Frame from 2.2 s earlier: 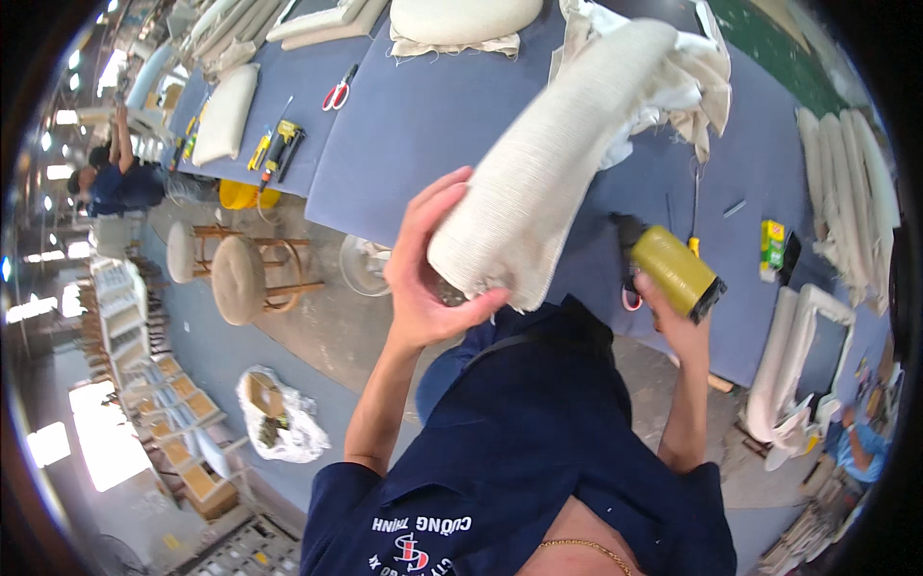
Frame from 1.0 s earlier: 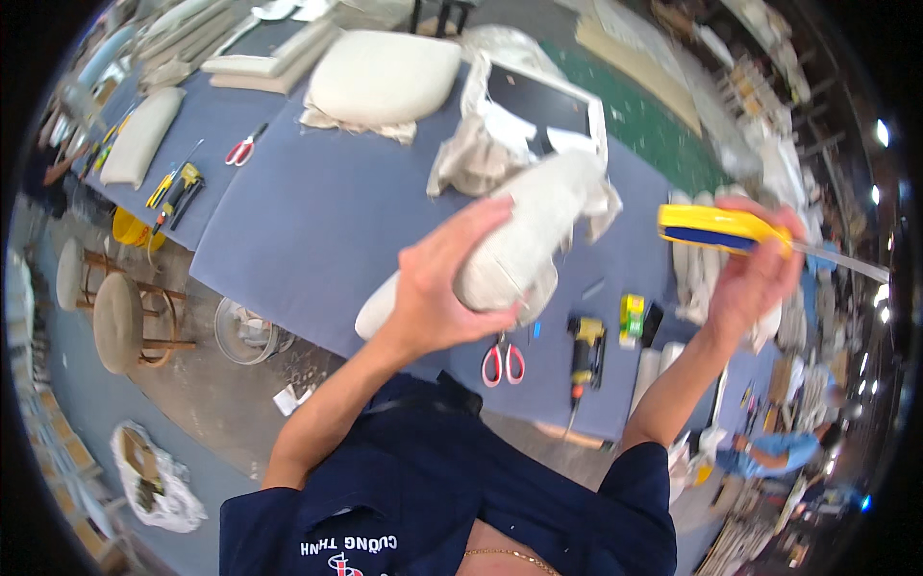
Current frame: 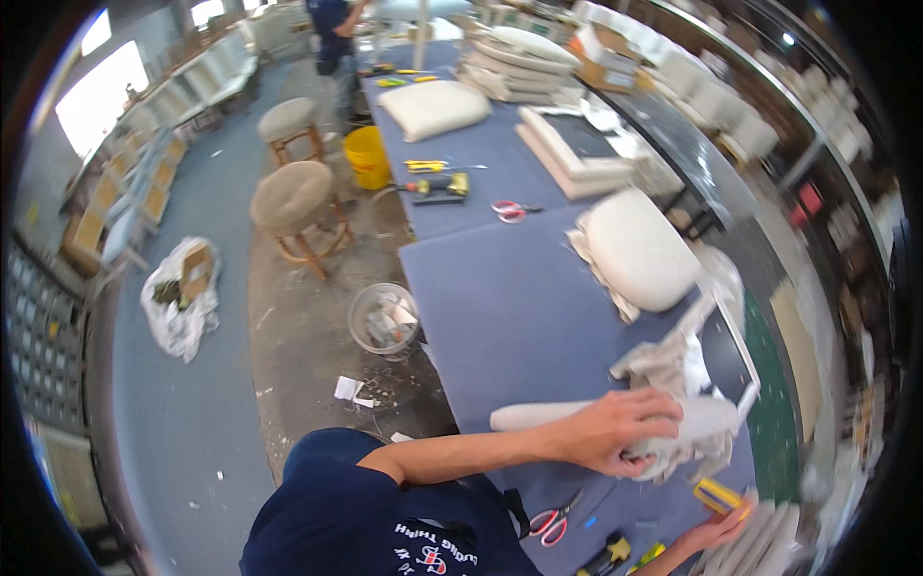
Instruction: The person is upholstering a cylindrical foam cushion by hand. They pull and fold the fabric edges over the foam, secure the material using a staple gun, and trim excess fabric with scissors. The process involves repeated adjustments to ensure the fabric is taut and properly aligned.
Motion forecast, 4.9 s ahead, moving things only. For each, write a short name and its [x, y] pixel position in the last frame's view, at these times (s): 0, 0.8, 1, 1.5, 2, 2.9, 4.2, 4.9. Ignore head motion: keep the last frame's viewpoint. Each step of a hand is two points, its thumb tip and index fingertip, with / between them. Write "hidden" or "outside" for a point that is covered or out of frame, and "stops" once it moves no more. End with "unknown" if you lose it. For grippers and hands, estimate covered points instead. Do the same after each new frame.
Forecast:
beige fabric-covered seat cushion: [635, 425] [635, 407] [630, 400] [622, 332] [648, 342] [580, 324] [667, 317] [658, 317]
yellow-handled long screwdriver: [725, 501] hidden hidden hidden [604, 528] stops
red and white scissors: [555, 520] [555, 520] [555, 520] [560, 531] [566, 543] [703, 394] [658, 415] [620, 392]
left hand: [645, 457]/[670, 431] [604, 438]/[615, 375] [602, 427]/[611, 367] [634, 361]/[668, 305] [620, 355]/[655, 309] [619, 358]/[657, 299] [660, 283]/[646, 285] [648, 293]/[638, 296]
right hand: [743, 507]/[749, 493] [553, 524]/[564, 525] [545, 517]/[560, 517] [556, 514]/[571, 514] [568, 496]/[577, 498] [697, 382]/[700, 381] [648, 404]/[636, 403] [616, 370]/[597, 386]

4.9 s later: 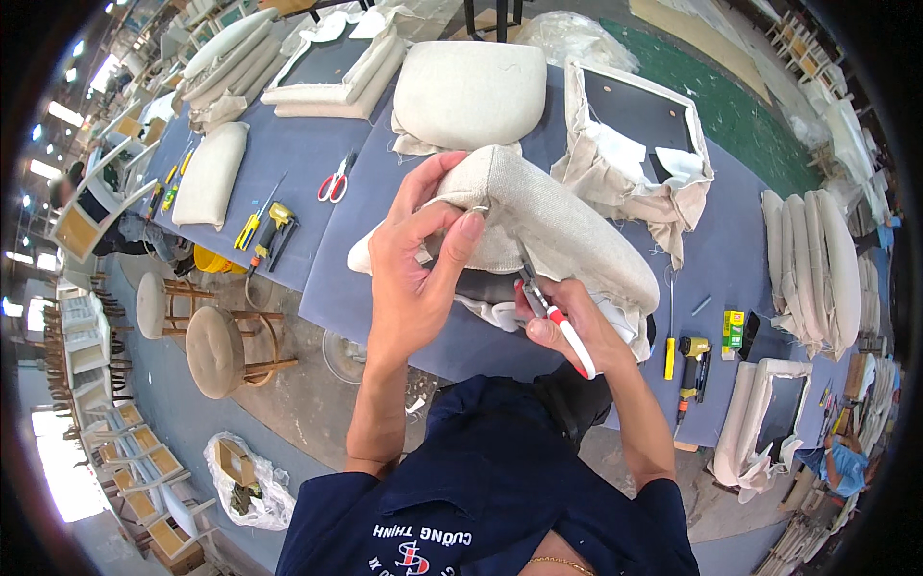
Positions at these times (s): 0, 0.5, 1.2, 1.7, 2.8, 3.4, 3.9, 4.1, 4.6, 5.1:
beige fabric-covered seat cushion: [519, 230] [507, 238] [521, 234] [525, 239] [521, 229] [520, 239] [527, 276] [535, 294] [582, 270] [640, 266]
red and white scissors: [555, 317] [552, 319] [550, 320] [554, 323] [680, 201] [662, 196] [670, 271] [689, 288] [670, 292] [666, 329]
left hand: [479, 222]/[475, 227] [481, 232]/[480, 236] [474, 234]/[476, 240] [490, 244]/[487, 251] [588, 280]/[594, 254] [337, 357]/[309, 366] [487, 294]/[471, 234] [495, 333]/[476, 265] [621, 255]/[644, 229] [670, 276]/[680, 258]
right hand: [523, 330]/[530, 320] [521, 336]/[547, 340] [509, 334]/[555, 338] [513, 332]/[544, 346] [662, 173]/[651, 168] [647, 188]/[648, 163] [653, 256]/[673, 223] [673, 272]/[676, 240] [664, 280]/[679, 281] [658, 314]/[661, 310]

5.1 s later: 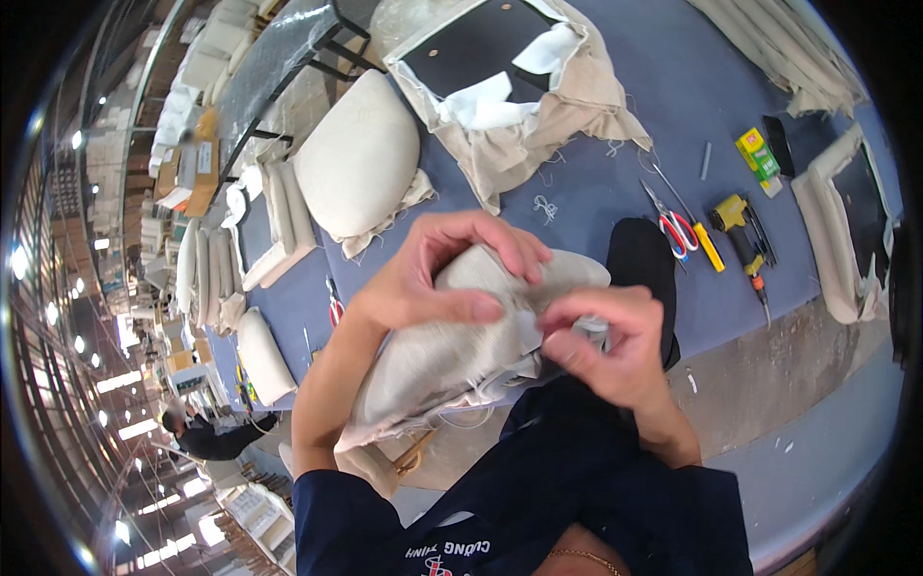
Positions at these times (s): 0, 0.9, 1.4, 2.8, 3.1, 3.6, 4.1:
beige fabric-covered seat cushion: [461, 331] [537, 400] [548, 391] [504, 401] [498, 400] [489, 398] [490, 385]
left hand: [494, 322]/[511, 271] [549, 418]/[556, 403] [528, 452]/[521, 426] [463, 472]/[441, 464] [471, 469]/[456, 469] [459, 436]/[498, 417] [454, 439]/[486, 429]
right hand: [549, 335]/[557, 320] [545, 439]/[556, 441] [522, 455]/[524, 442] [479, 466]/[492, 455] [481, 455]/[487, 451] [489, 441]/[493, 421] [473, 448]/[481, 430]

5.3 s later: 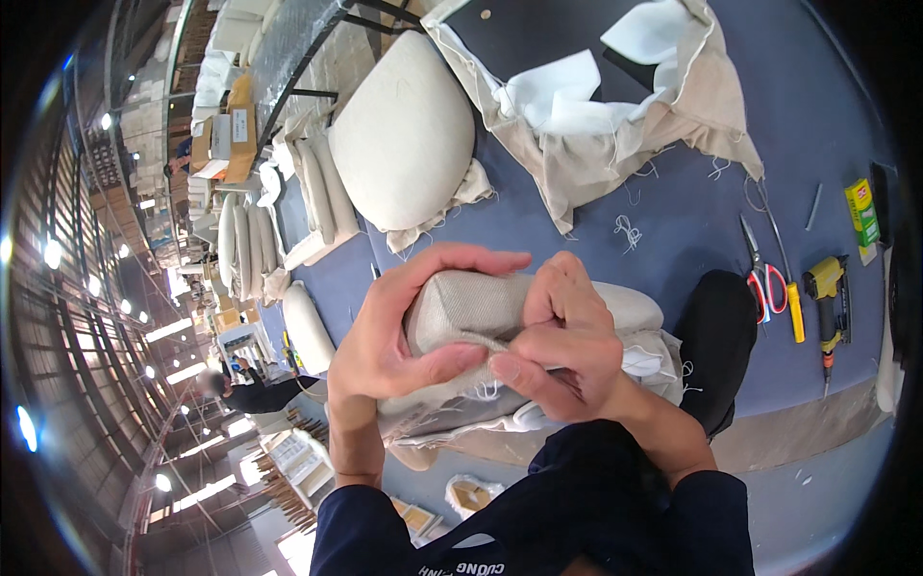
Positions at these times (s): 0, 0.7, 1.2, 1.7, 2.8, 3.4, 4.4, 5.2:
beige fabric-covered seat cushion: [498, 338] [558, 379] [618, 474] [560, 475] [531, 429] [504, 499] [594, 505] [509, 546]
yellow pneumatic staple gun: [828, 298] [828, 298] [828, 298] [846, 331] [724, 466] [836, 322] stops
left hand: [476, 361]/[497, 266] [510, 384]/[487, 299] [638, 414]/[636, 369] [673, 399]/[683, 351] [664, 349]/[702, 296] [645, 553]/[669, 545] [654, 534]/[673, 526] outside/[632, 559]
right hand: [488, 370]/[523, 362] [519, 398]/[539, 386] [813, 306]/[841, 284] [827, 334]/[843, 303] [686, 439]/[717, 410] [824, 328]/[834, 309] [843, 241]/[845, 231] [623, 522]/[624, 427]

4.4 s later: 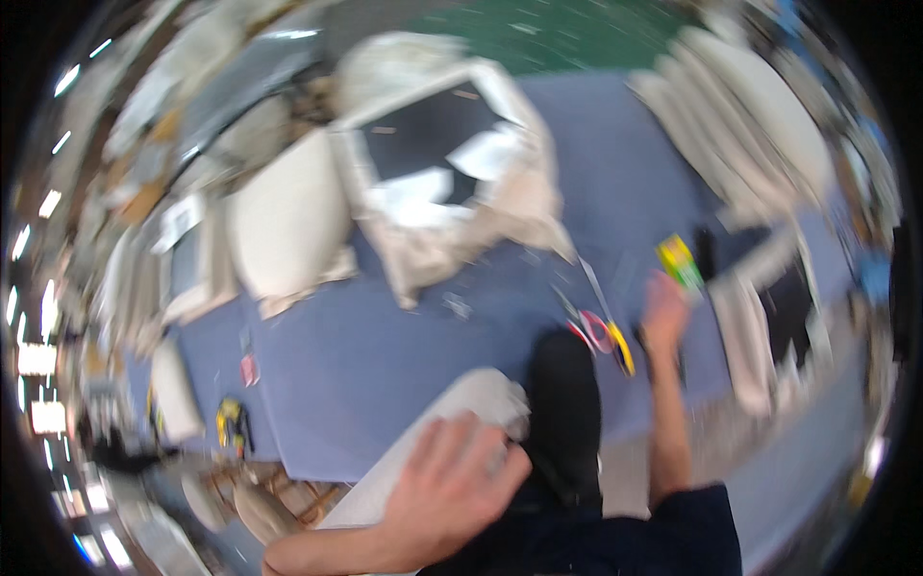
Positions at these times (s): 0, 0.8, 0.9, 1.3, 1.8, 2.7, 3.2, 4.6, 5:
beige fabric-covered seat cushion: [433, 446] [371, 514] [368, 511] [406, 474] [423, 515] [434, 479] [440, 510] [425, 539] [415, 540]
left hand: [496, 476]/[507, 458] [469, 488]/[474, 470] [441, 475]/[452, 444] [389, 518]/[358, 462] [415, 545]/[390, 496] [526, 423]/[509, 442] [555, 380]/[563, 471] [509, 562]/[523, 509] [505, 568]/[533, 529]
right hand: [659, 286]/[661, 279] [463, 465]/[447, 392] [453, 451]/[441, 385] [499, 452]/[472, 375] [502, 509]/[465, 434] [600, 360]/[607, 355] [620, 386]/[626, 384] [504, 527]/[509, 524] [526, 523]/[527, 526]

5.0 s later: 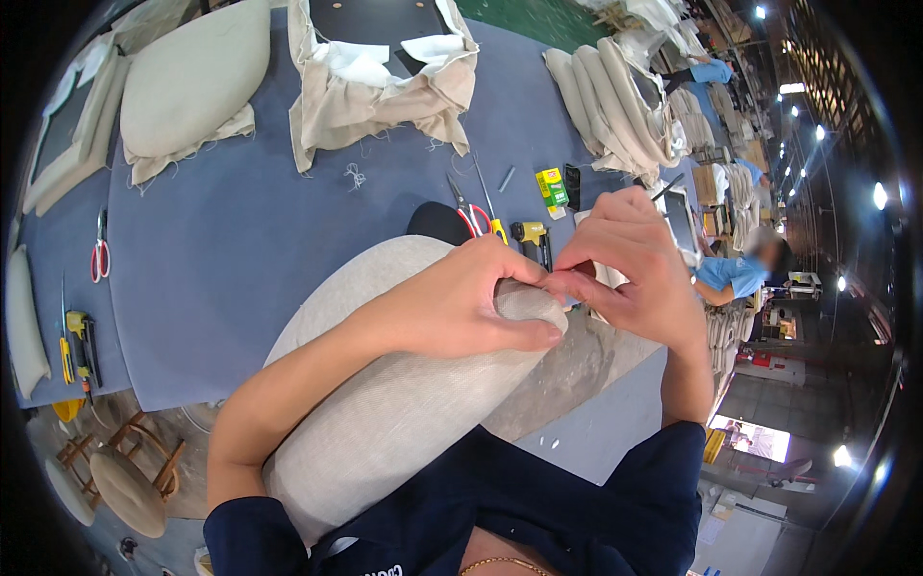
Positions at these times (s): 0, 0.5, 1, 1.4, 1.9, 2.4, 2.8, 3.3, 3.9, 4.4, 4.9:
beige fabric-covered seat cushion: [404, 382] [402, 380] [385, 375] [322, 354] [259, 309] [266, 287] [274, 279] [274, 228] [288, 251] [298, 248] [276, 262]
yellow pneumatic staple gun: [532, 239] [532, 239] [532, 239] [532, 239] [532, 239] [532, 239] [555, 255] [430, 182] [453, 156] [433, 186] [356, 170]
left hand: [555, 341]/[548, 309] [552, 345]/[543, 314] [545, 327]/[536, 296] [516, 198]/[495, 231] [364, 201]/[323, 114] [399, 175]/[369, 98] [403, 96]/[376, 81] [383, 50]/[357, 76] [380, 110]/[411, 58] [360, 144]/[426, 56] [304, 72]/[307, 103]
right hand: [556, 284]/[570, 272] [549, 301]/[557, 282] [537, 278]/[552, 266] [546, 174]/[549, 181] [514, 228]/[526, 219] [513, 241]/[530, 231] [548, 238]/[554, 230] [402, 200]/[415, 187] [422, 165]/[426, 158] [391, 202]/[403, 185] [345, 197]/[381, 172]

